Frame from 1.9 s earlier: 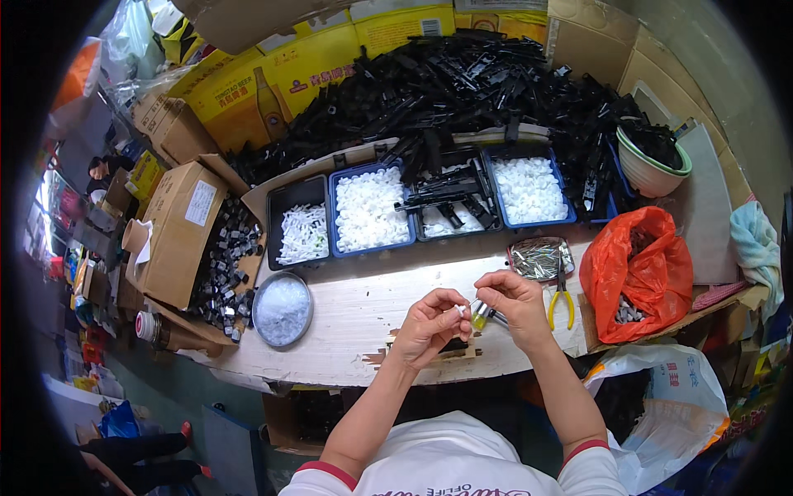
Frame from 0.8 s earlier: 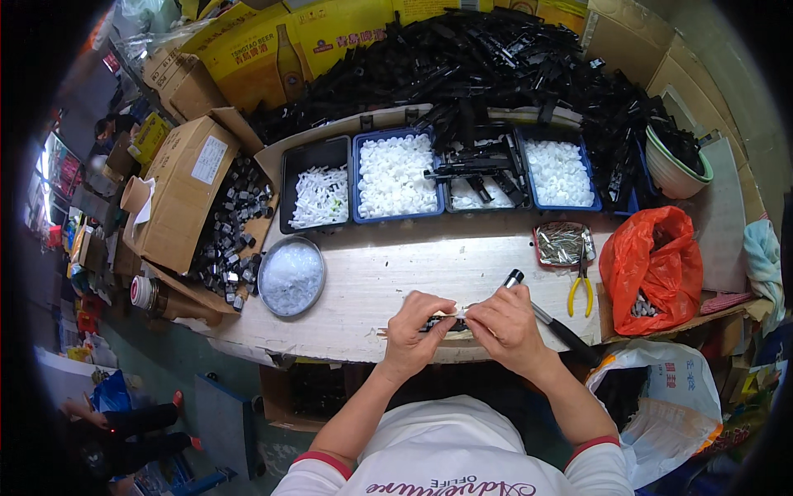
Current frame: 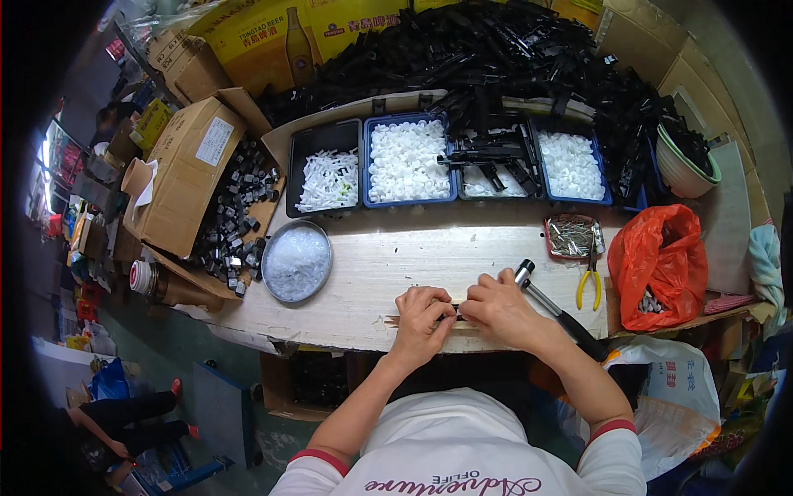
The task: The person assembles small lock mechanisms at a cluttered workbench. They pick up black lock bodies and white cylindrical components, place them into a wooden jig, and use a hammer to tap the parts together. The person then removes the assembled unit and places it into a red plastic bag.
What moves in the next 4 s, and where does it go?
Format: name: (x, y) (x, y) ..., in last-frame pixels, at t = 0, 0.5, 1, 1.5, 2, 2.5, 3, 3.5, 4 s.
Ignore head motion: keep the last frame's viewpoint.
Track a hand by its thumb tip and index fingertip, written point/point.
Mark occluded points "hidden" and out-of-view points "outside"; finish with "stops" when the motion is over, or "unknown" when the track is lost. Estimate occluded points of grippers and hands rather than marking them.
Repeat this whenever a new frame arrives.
thin white plastic pin: hidden hidden hidden hidden hidden (350, 178) (309, 226) hidden hidden
left hand: (454, 321)/(453, 312) (460, 321)/(461, 310) (358, 198)/(358, 187) (338, 175)/(339, 169) (339, 179)/(342, 172) (347, 181)/(347, 175) (310, 229)/(308, 222) (341, 279)/(342, 269) (371, 305)/(368, 299)
right hand: (474, 316)/(474, 312) (661, 269)/(665, 261) (641, 265)/(649, 251) (656, 262)/(660, 244) (649, 261)/(655, 245) (644, 255)/(646, 240) (641, 249)/(645, 233) (645, 250)/(647, 237) (648, 252)/(648, 241)

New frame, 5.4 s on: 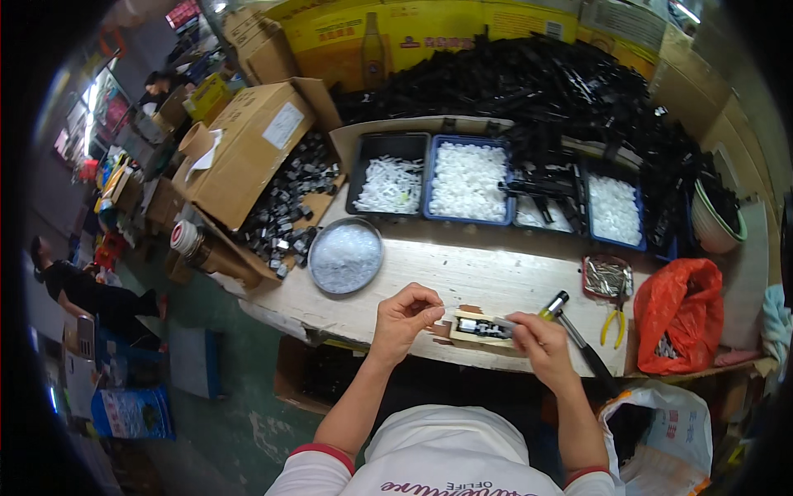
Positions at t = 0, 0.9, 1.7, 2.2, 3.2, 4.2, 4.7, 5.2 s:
black plastic shell: hidden hidden hidden hidden hidden (655, 217) (556, 241) (648, 180)
long grey plastic insert: (506, 324) (516, 336) stops
thin white plastic pin: (439, 306) (496, 338) hidden hidden hidden hidden hidden hidden
left hand: (440, 310)/(438, 303) (488, 341)/(496, 330) (494, 339)/(494, 320) (491, 338)/(490, 335) (486, 344)/(489, 339) (482, 341)/(484, 336) (488, 320)/(491, 306) (466, 324)/(467, 312)
right hand: (518, 328)/(511, 320) (524, 337)/(517, 335) (527, 334)/(530, 335) (527, 332)/(536, 334) (576, 203)/(578, 199) (654, 217)/(653, 210) (570, 250)/(566, 241) (639, 187)/(649, 178)

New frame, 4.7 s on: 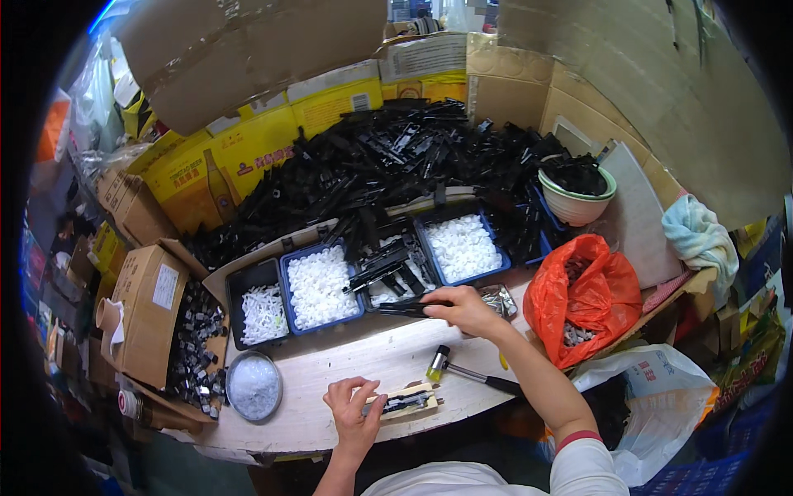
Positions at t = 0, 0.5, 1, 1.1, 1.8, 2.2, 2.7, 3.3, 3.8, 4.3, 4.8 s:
mallet with yellow tip and black handle: (481, 378) (481, 378) (481, 378) (481, 378) (481, 378) (481, 378) (481, 378) (481, 378) (473, 396) (472, 404) (443, 403)
black plastic cover shell: hidden hidden hidden hidden (482, 253) (391, 400) (390, 402) (388, 403) (395, 402) (391, 403) (386, 405)
black plastic shell: (411, 306) (489, 199) hidden hidden hidden hidden hidden hidden hidden hidden hidden
left hand: (382, 398)/(376, 387) (367, 408)/(362, 398) (367, 410)/(362, 401) (359, 411)/(354, 403) (345, 415)/(340, 407) (345, 419)/(339, 410) (353, 417)/(346, 408) (365, 418)/(366, 404) (374, 418)/(400, 404) (378, 420)/(402, 405) (373, 414)/(371, 380)
right hand: (427, 309)/(423, 301) (483, 210)/(489, 197) (487, 222)/(489, 208) (485, 225)/(487, 213) (471, 261)/(477, 243) (387, 412)/(377, 397) (380, 413)/(369, 398) (411, 393)/(406, 372) (454, 398)/(451, 387) (439, 409)/(447, 402) (411, 401)/(419, 397)

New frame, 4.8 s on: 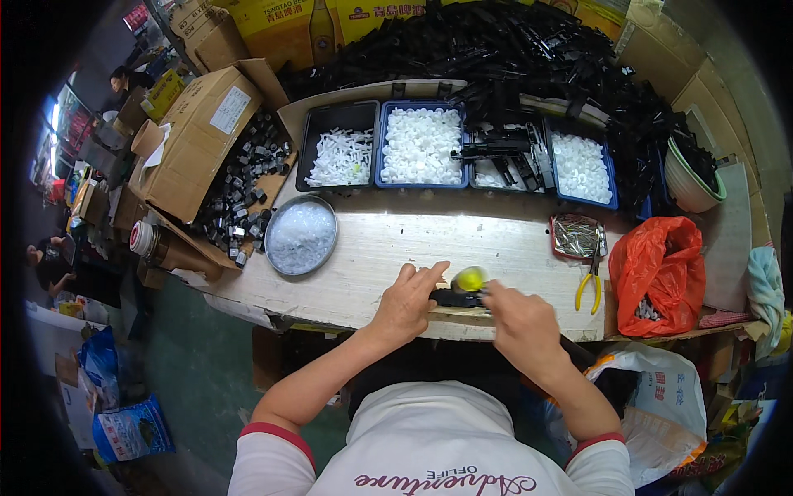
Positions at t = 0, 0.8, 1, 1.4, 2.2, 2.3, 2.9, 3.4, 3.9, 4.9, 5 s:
mallet with yellow tip and black handle: (524, 317) (485, 315) (485, 326) (553, 314) (551, 305) stops
yellow-handled pliers: (591, 277) (591, 277) (591, 277) (591, 277) (498, 316) (481, 325) (464, 342) (477, 316) (586, 277) stops
black plastic body shell: hidden hidden hidden (468, 302) (425, 303) (419, 310) (397, 353) (322, 353) hidden hidden hidden
black plastic cover shell: (456, 298) (461, 295) (461, 295) (471, 298) (425, 301) (418, 308) (395, 353) (319, 354) hidden hidden hidden
black plastic body shell: hidden hidden hidden hidden hidden hidden hidden hidden hidden (519, 138) (514, 161)
left hand: (429, 304)/(446, 264) (394, 323)/(385, 270) (389, 318)/(381, 261) (457, 311)/(467, 283) (432, 303)/(436, 287) (430, 308)/(434, 291) (418, 327)/(427, 329) (338, 351)/(336, 343) (252, 267)/(250, 256) (354, 304)/(359, 291) (362, 307)/(368, 295)
right hand: (488, 303)/(496, 301) (449, 310)/(459, 300) (441, 325)/(448, 314) (533, 291)/(539, 278) (496, 330)/(503, 326) (475, 339)/(486, 333) (462, 357)/(473, 347) (472, 329)/(483, 319) (583, 282)/(593, 280) (523, 149)/(517, 135) (523, 171)/(515, 160)

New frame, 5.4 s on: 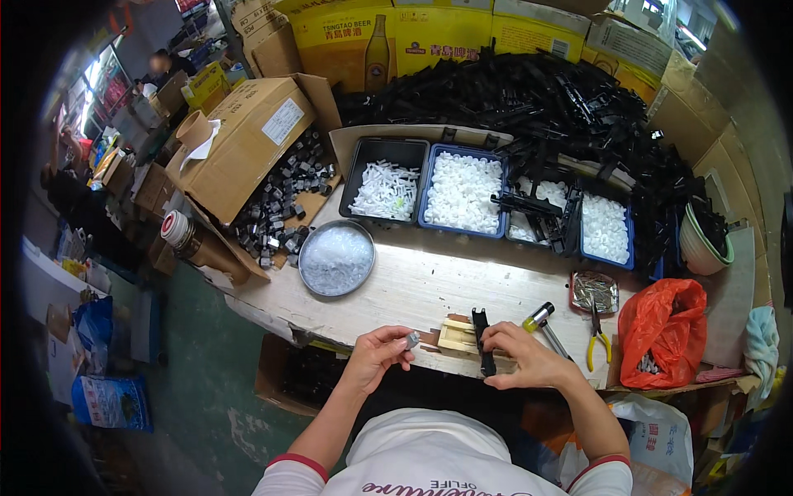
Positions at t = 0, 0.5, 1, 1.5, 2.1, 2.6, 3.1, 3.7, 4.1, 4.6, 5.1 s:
small grey block: (413, 339) (420, 339) (431, 332) (443, 333) (457, 334) stops
small white plastic cylinder: hidden hidden hidden hidden hidden hidden (457, 192) (464, 332) (461, 335) stops
left hand: (405, 342)/(411, 332) (411, 341)/(417, 333) (424, 335)/(429, 326) (460, 333)/(460, 324) (461, 314)/(457, 311) (470, 215)/(457, 208) (461, 193)/(455, 194) (456, 325)/(462, 318) (450, 326)/(453, 323) (454, 332)/(459, 326) (456, 336)/(461, 324)
right hand: (492, 380)/(492, 353) (486, 351)/(479, 340) (484, 357)/(468, 337) (482, 347)/(482, 320) (520, 320)/(522, 312) (585, 288)/(585, 284) (592, 285)/(593, 281) (491, 332)/(491, 326) (477, 335)/(480, 327) (474, 334)/(474, 327) (470, 330)/(468, 324)

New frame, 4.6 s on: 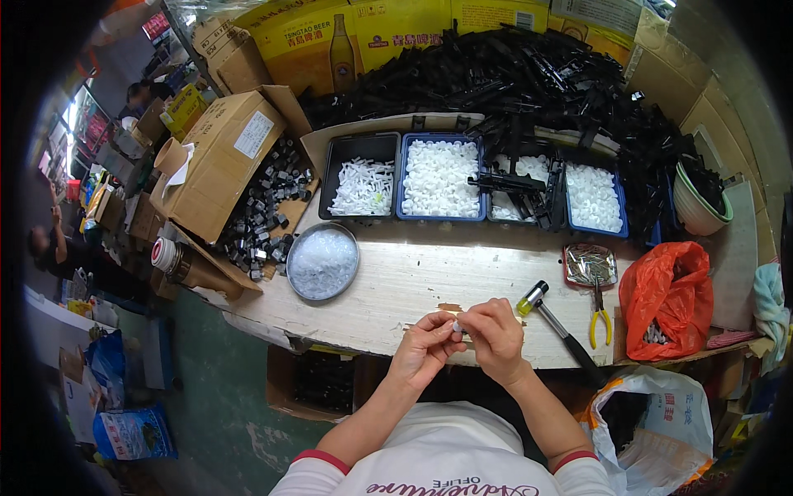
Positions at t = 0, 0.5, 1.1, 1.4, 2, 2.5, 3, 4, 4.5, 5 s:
left hand: (446, 323)/(450, 316) (448, 327)/(452, 314) (452, 328)/(457, 311) (450, 323)/(455, 306) (459, 325)/(459, 315) (501, 217)/(498, 212) (505, 204)/(503, 202) (473, 340)/(482, 331) (469, 326)/(473, 321) (464, 341)/(465, 321)
right hand: (466, 323)/(463, 317) (460, 320)/(457, 314) (456, 322)/(457, 318) (475, 321)/(477, 320) (487, 318)/(486, 314) (578, 270)/(581, 264) (585, 267)/(584, 264) (488, 328)/(487, 324) (489, 329)/(488, 323) (482, 336)/(478, 329)

